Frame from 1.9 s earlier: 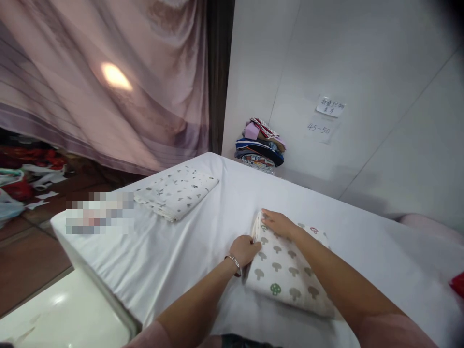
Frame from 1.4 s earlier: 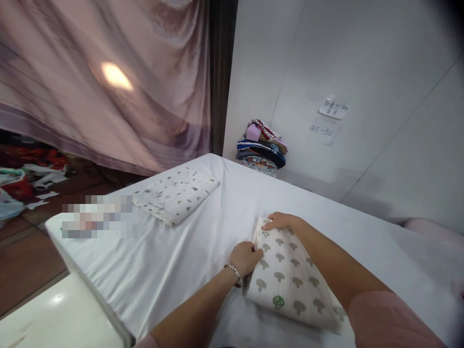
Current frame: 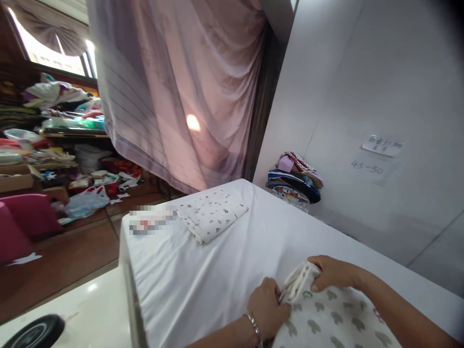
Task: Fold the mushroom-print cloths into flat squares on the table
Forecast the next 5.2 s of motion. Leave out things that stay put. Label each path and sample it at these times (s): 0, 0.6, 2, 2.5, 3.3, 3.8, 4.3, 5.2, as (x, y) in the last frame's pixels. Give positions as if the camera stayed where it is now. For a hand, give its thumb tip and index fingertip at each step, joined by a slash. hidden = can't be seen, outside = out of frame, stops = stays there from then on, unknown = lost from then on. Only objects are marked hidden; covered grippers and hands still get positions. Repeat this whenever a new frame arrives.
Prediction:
white mushroom-print cloth: (330, 317) (346, 341) (288, 281) (290, 283) (292, 284) stops
left hand: (284, 305)/(279, 295) (304, 334)/(290, 312) (258, 313)/(270, 312) (298, 318)/(299, 289) (310, 343)/(311, 309) (285, 250)/(278, 235) (284, 252)/(278, 236) (287, 264)/(281, 245)
right hand: (317, 290)/(311, 278) (339, 297)/(335, 288) (329, 343)/(315, 321) outside/(319, 330) (296, 262)/(305, 252) (299, 264)/(307, 255) (295, 257)/(304, 248) (293, 252)/(304, 245)

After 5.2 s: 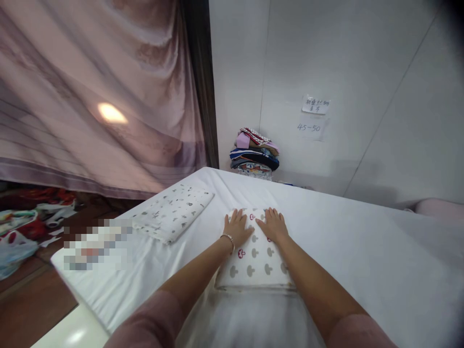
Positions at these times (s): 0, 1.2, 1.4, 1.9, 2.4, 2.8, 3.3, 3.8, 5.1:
white mushroom-print cloth: (256, 247) (256, 247) (256, 247) (255, 247) (248, 247) (246, 247) (247, 250) (250, 251) (252, 254)
left hand: (253, 230)/(247, 217) (257, 240)/(251, 225) (255, 237)/(250, 225) (236, 232)/(228, 223) (233, 231)/(229, 219) (264, 263)/(264, 243) (264, 263)/(264, 243) (241, 251)/(237, 234) (241, 211)/(235, 212)
right hand: (258, 219)/(267, 209) (268, 245)/(269, 233) (276, 254)/(277, 239) (279, 256)/(279, 241) (266, 276)/(267, 253) (276, 269)/(272, 253) (263, 224)/(269, 214) (262, 225)/(268, 215) (251, 224)/(254, 214)

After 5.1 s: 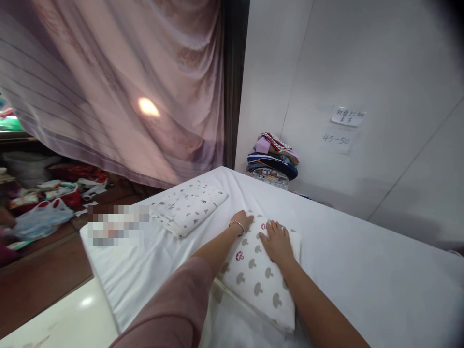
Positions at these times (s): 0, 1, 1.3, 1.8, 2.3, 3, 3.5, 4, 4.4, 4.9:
white mushroom-print cloth: (260, 266) (262, 262) (259, 258) (259, 262) (262, 261) (261, 260) (262, 261) (262, 260) (259, 267) (282, 291)
left hand: (253, 217)/(246, 217) (262, 238)/(257, 226) (259, 270)/(260, 251) (274, 335)/(283, 290) (253, 314)/(286, 300) (263, 315)/(288, 291) (265, 310)/(284, 294) (267, 302)/(284, 283) (262, 312)/(286, 299) (247, 308)/(258, 278)
right hand: (262, 234)/(267, 224) (264, 282)/(264, 262) (263, 311)/(258, 284) (301, 291)/(297, 268) (308, 296)/(299, 273) (310, 294)/(300, 274) (300, 291)/(283, 291) (303, 297)/(289, 294) (305, 268)/(288, 269) (355, 279)/(337, 268)

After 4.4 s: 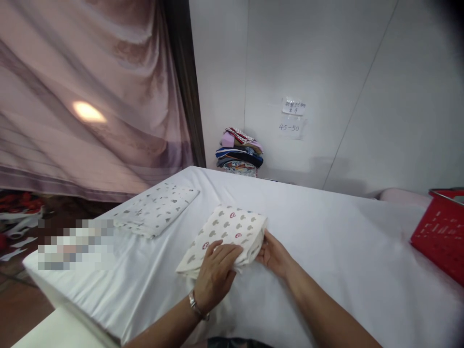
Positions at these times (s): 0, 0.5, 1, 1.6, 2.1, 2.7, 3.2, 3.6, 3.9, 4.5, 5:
white mushroom-print cloth: (226, 239) (235, 242) (245, 265) (247, 256) (247, 255) (246, 255) (246, 255) (248, 255) (248, 255) (248, 253) (246, 251)
left hand: (229, 267)/(244, 251) (202, 252)/(207, 230) (224, 219)/(225, 226) (226, 218)/(220, 224) (237, 220)/(238, 216) (236, 214)/(236, 214) (242, 222)/(246, 215) (250, 234)/(249, 220) (247, 230)/(245, 217) (245, 227)/(243, 215) (213, 236)/(209, 235)
right hand: (264, 231)/(252, 236) (288, 224)/(280, 221) (280, 234)/(279, 225) (273, 226)/(277, 217) (269, 222)/(272, 221) (266, 221)/(266, 220) (266, 219)/(266, 221) (249, 232)/(249, 218) (249, 233)/(251, 219) (248, 229)/(251, 216) (278, 251)/(282, 237)

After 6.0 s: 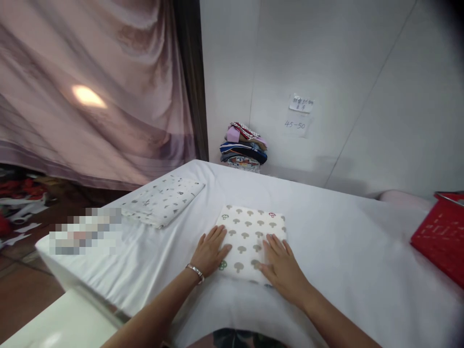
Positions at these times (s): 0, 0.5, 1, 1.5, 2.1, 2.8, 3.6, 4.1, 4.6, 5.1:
white mushroom-print cloth: (248, 242) (250, 243) (252, 248) (256, 248) (253, 249) (251, 251) (250, 242) (252, 244) (253, 244) (256, 247)
left hand: (228, 245)/(227, 230) (225, 243)/(225, 229) (218, 240)/(212, 234) (228, 216)/(224, 213) (241, 257)/(240, 237) (253, 266)/(251, 245) (226, 228)/(225, 216) (247, 263)/(247, 244) unknown
right hand: (261, 263)/(261, 241) (272, 239)/(274, 226) (262, 218)/(264, 212) (278, 232)/(284, 239) (277, 235)/(282, 238) (267, 249)/(268, 233) (278, 255)/(281, 238) (257, 237)/(264, 219) (258, 228)/(267, 214) (265, 236)/(270, 224)

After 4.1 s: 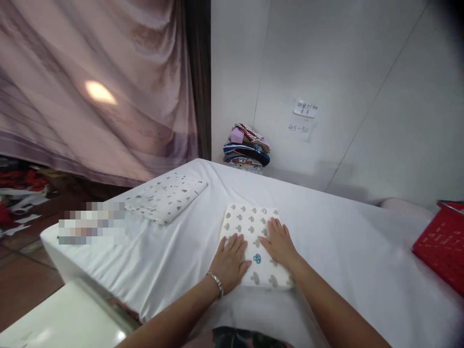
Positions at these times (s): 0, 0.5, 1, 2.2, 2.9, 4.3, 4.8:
white mushroom-print cloth: (255, 244) (256, 244) (259, 247) (248, 234) (244, 231) (244, 234) (241, 234)
right hand: (261, 237)/(268, 220) (261, 228)/(270, 215) (268, 237)/(273, 225) (274, 245)/(279, 232) (276, 244)/(276, 243) (274, 217)/(273, 223) (260, 221)/(265, 211)

